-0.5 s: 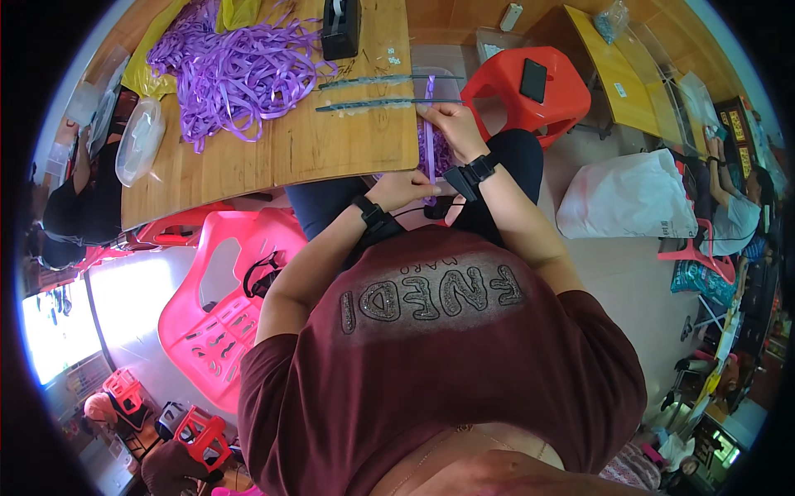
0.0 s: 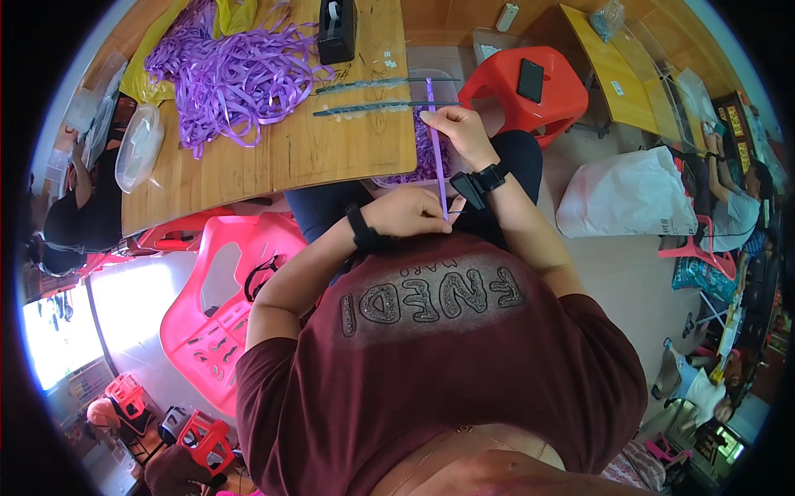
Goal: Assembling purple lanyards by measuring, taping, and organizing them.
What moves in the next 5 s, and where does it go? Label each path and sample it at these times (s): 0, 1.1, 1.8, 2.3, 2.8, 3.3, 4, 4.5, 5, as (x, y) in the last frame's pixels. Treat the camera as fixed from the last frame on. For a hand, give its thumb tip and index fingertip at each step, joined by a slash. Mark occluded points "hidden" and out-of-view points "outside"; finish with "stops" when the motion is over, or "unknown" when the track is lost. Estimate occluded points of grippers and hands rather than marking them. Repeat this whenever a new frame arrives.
purple ribbon strip: (437, 151) (439, 139) (429, 96) (431, 100) (434, 122) (431, 129) (434, 75) (431, 91) (429, 98)
left hand: (446, 226)/(439, 224) (451, 213)/(456, 222) (424, 77)/(425, 75) (427, 82)/(423, 80) (425, 82)/(422, 82) (426, 83)/(422, 81) (418, 67)/(416, 69) (426, 80)/(426, 75) (424, 81)/(425, 80)
right hand: (426, 116)/(424, 125) (444, 148)/(434, 133) (424, 83)/(423, 90) (427, 115)/(423, 115) (439, 151)/(439, 151) (441, 177)/(425, 185) (434, 60)/(427, 48) (430, 67)/(424, 66) (430, 111)/(420, 102)

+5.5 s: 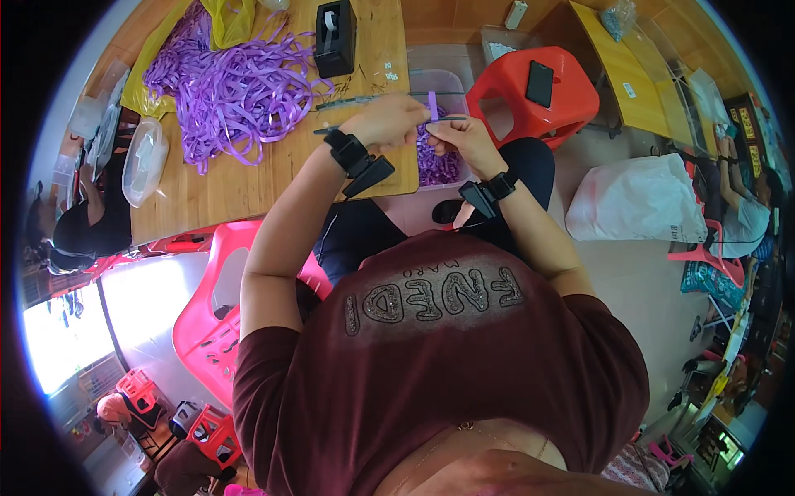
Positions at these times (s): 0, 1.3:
left hand: (427, 112)/(421, 122) (432, 134)/(439, 141)
right hand: (433, 126)/(428, 133) (330, 43)/(334, 48)

